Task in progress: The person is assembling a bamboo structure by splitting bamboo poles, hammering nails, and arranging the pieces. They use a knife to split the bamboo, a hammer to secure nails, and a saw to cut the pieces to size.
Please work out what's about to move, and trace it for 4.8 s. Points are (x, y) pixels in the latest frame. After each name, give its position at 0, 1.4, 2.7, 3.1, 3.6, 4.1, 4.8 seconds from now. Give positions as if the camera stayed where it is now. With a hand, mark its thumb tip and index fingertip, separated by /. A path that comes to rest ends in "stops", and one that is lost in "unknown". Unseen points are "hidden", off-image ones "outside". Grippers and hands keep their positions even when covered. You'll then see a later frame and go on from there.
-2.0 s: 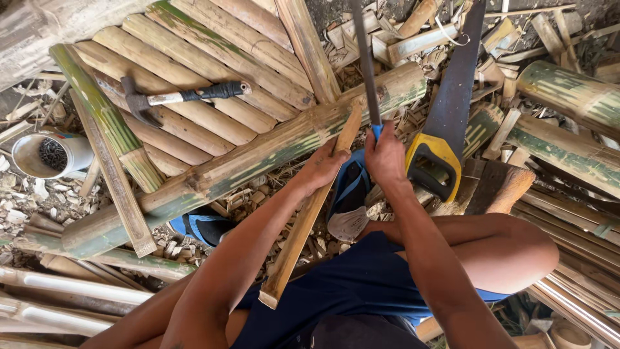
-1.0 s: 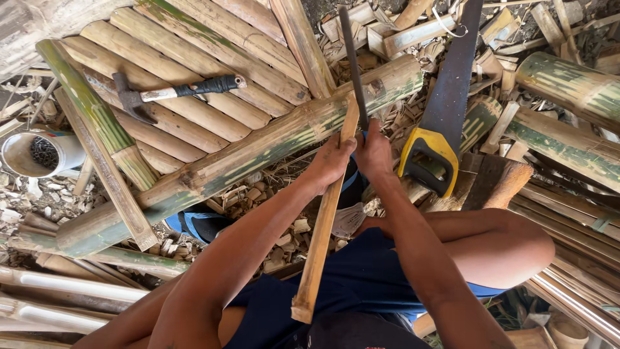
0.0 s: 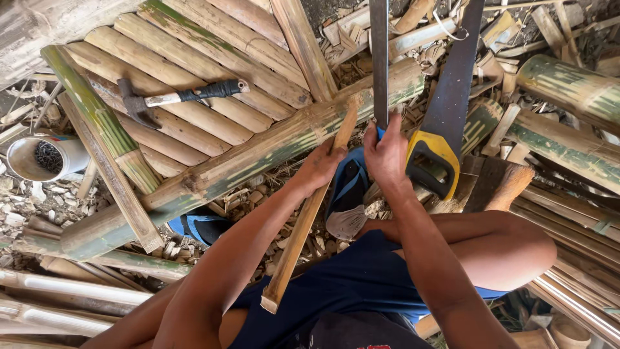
bamboo slat with angled ends: (310, 208) (304, 205) (328, 130) (234, 160) (237, 121) (223, 143) (239, 148)
blue-handled machete: (381, 78) (354, 84) (349, 88) (344, 103) (344, 101) (308, 77) (316, 73)
left hand: (344, 149)/(341, 141) (343, 146)/(339, 137) (324, 146)/(314, 137) (317, 139)/(310, 122) (213, 104)/(199, 103) (226, 165)/(215, 155) (234, 158)/(223, 141)
right hand: (370, 127)/(382, 120) (359, 130)/(373, 121) (355, 128)/(365, 122) (361, 136)/(376, 120) (336, 138)/(346, 131) (311, 116)/(322, 106) (309, 114)/(325, 104)

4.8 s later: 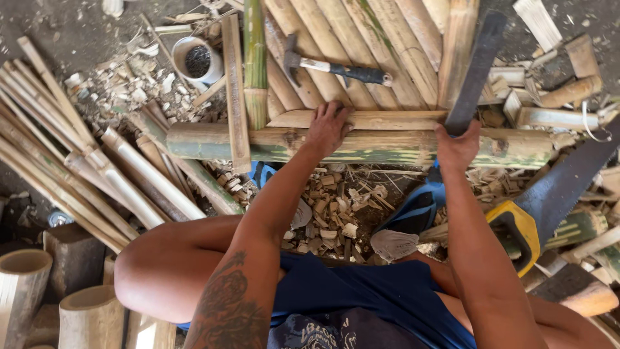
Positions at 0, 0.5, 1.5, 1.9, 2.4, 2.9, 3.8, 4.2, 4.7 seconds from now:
bamboo slat with angled ends: (358, 120) (366, 114) (369, 112) (374, 145) (365, 152) (424, 184) (427, 196) (435, 182) (411, 135)
blue-handled machete: (470, 92) (479, 94) (503, 127) (490, 123) (475, 134) (533, 114) (505, 127) (509, 128) (491, 119)
left hand: (351, 126)/(351, 107) (428, 126)/(437, 96) (446, 125)/(429, 100) (471, 149)/(456, 132) (463, 156)/(451, 129) (434, 189)/(435, 176) (442, 193)/(444, 180) (434, 191)/(428, 167) (408, 150)/(403, 129)
right hand: (438, 125)/(458, 124) (452, 124)/(471, 122) (474, 181)/(480, 182) (471, 177)/(491, 167) (465, 177)/(479, 170) (497, 163)/(513, 159) (493, 167)/(508, 162) (489, 175)/(518, 167) (479, 150)/(494, 135)

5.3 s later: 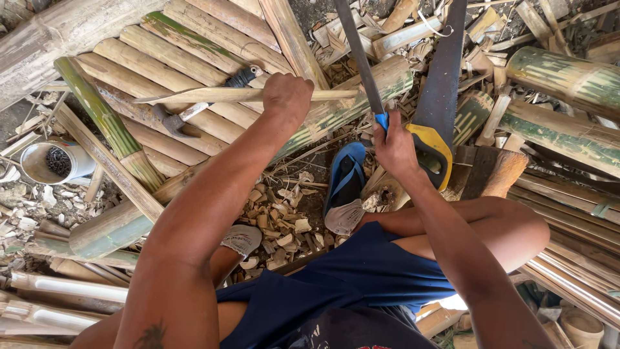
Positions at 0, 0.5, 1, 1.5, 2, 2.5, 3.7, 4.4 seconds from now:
bamboo slat with angled ends: (247, 95) (251, 86) (248, 95) (248, 95) (246, 88) (244, 95) (246, 98) (257, 132)
blue-handled machete: (363, 68) (340, 85) (333, 72) (374, 59) (345, 65) (339, 72) (354, 68) (350, 86)
left hand: (297, 104)/(299, 96) (301, 107)/(297, 100) (299, 112)/(299, 105) (301, 110)/(302, 100) (302, 103)/(299, 100) (298, 100)/(297, 101) (293, 108)/(289, 98) (301, 119)/(297, 105)
right hand: (375, 124)/(385, 118) (361, 124)/(372, 116) (360, 122)/(370, 115) (381, 121)/(392, 106) (365, 118)/(370, 111) (361, 119)/(371, 111) (368, 122)/(380, 110) (362, 131)/(374, 122)

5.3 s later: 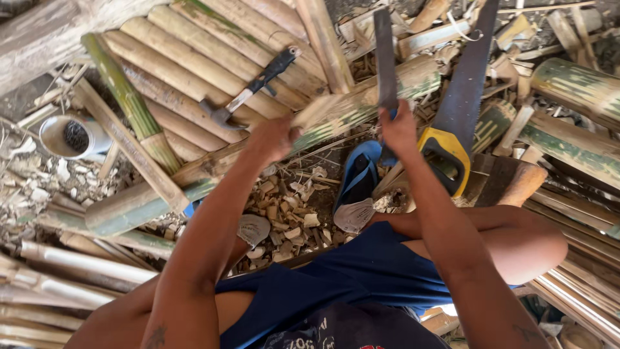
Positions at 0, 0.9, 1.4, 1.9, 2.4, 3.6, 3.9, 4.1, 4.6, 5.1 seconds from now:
bamboo slat with angled ends: (302, 118) (223, 149) (231, 137) (227, 141) (229, 140) (250, 137) (331, 180) (343, 179) (348, 181) (342, 178)
blue-handled machete: (387, 78) (268, 78) (268, 78) (268, 78) (296, 80) (372, 111) (380, 103) (370, 95) (368, 103) (371, 87)
claw hammer: (247, 93) (215, 106) (247, 60) (261, 55) stops
left hand: (300, 129)/(295, 120) (266, 134)/(267, 123) (251, 134)/(244, 114) (244, 146)/(238, 123) (279, 154)/(286, 138) (277, 123)/(274, 105) (347, 134)/(342, 125) (352, 132)/(357, 138) stops
right hand: (382, 110)/(392, 103) (219, 117)/(204, 90) (288, 48)/(288, 39) (298, 111)/(296, 102) (328, 93)/(346, 67) (374, 141)/(379, 148) (379, 146)/(390, 143) (374, 147)/(386, 142) (369, 134)/(380, 131) (374, 135)/(383, 131)

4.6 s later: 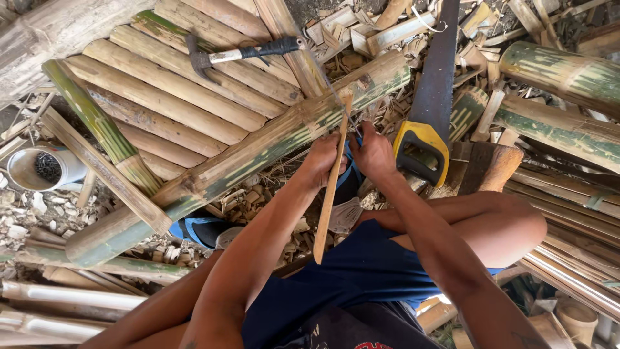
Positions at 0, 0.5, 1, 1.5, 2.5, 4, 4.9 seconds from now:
bamboo slat with angled ends: (332, 180) (326, 177) (328, 181) (324, 179) (230, 144) (231, 125) (231, 125)
blue-handled machete: (341, 102) (344, 85) (341, 92) (344, 88) (344, 97) (346, 54) (346, 54)
left hand: (336, 127)/(342, 140) (336, 128)/(343, 139) (332, 133)/(342, 134) (327, 129)/(339, 138) (253, 139)/(245, 118) (464, 176)/(475, 165) (482, 172)/(491, 159)
right hand: (351, 130)/(363, 126) (356, 131)/(366, 126) (353, 131)/(364, 125) (350, 129)/(363, 125) (350, 136)/(359, 137) (470, 206)/(470, 197) (494, 209)/(477, 191)

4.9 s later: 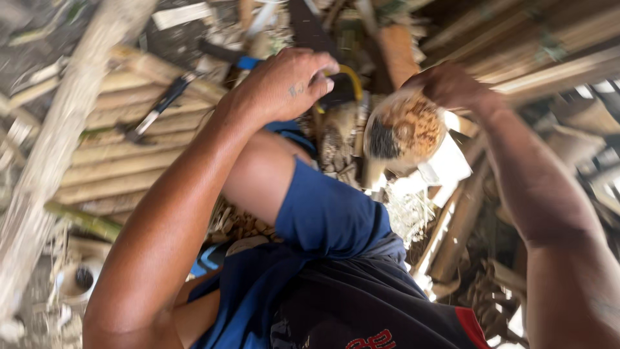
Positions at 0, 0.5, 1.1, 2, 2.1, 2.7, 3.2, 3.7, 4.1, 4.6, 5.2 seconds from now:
claw hammer: (158, 110) (158, 110) (158, 110) (172, 133) (188, 127) (187, 133) (191, 139) (191, 135) (184, 136) (175, 128) (169, 132)
clear plastic nail tub: (405, 131) (266, 204) (146, 267) (119, 238) stops
left hand: (330, 84)/(334, 68) (124, 139)/(142, 145) (264, 221)/(265, 220) (208, 176)/(212, 171) (194, 162)/(194, 156) (215, 142)/(211, 141) (215, 141)/(212, 140) (216, 139)/(213, 141) (216, 140)/(212, 140) (213, 141)/(195, 136) (216, 140)/(197, 137)

